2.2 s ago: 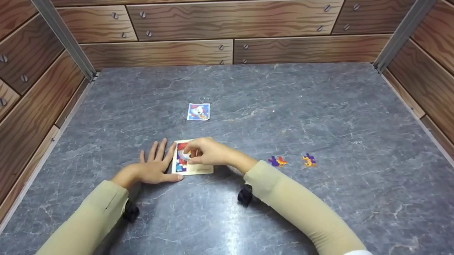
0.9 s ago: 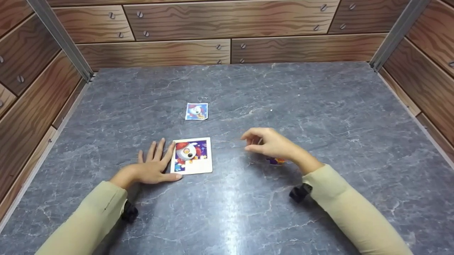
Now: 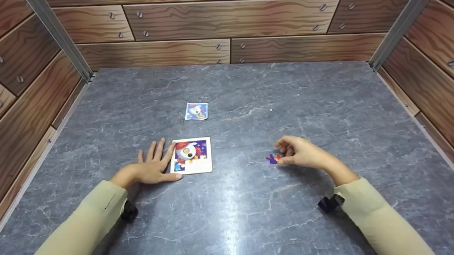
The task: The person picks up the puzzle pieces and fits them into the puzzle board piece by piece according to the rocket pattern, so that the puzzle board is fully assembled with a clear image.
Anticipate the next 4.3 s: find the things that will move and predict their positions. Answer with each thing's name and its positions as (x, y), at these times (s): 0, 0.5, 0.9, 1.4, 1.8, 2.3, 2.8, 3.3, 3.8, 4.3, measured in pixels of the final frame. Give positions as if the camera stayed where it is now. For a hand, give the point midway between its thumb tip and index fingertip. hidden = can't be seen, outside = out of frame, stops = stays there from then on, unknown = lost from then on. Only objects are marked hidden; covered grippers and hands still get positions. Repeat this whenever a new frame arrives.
purple and orange puzzle piece: (275, 159) (275, 159) (274, 159) (271, 158) (268, 156) (263, 152) (254, 148) (240, 148) (225, 149) (207, 150)
right hand: (281, 158) (284, 163) (284, 164) (281, 161) (278, 161) (273, 158) (264, 155) (250, 154) (235, 155) (216, 157)

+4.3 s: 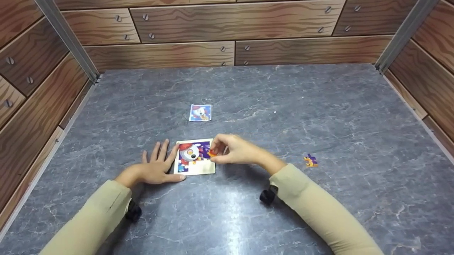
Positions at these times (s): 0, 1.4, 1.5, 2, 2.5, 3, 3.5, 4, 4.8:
purple and orange puzzle piece: (210, 152) (194, 165) stops
right hand: (220, 159) (207, 167) (207, 167) (204, 168) (206, 158) (217, 148) (232, 144) (250, 141) (286, 142)

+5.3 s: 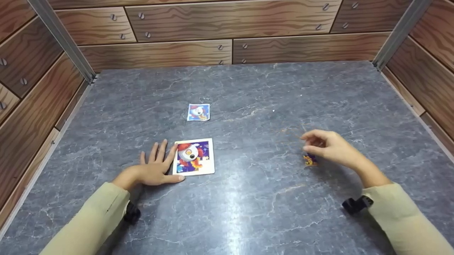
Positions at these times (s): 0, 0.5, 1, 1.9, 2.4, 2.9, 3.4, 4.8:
purple and yellow puzzle piece: (310, 159) (310, 159) (310, 159) (307, 157) (301, 152) (290, 144) (278, 141) (219, 155)
right hand: (306, 147) (314, 159) (316, 164) (314, 162) (307, 158) (297, 152) (285, 149) (228, 160)

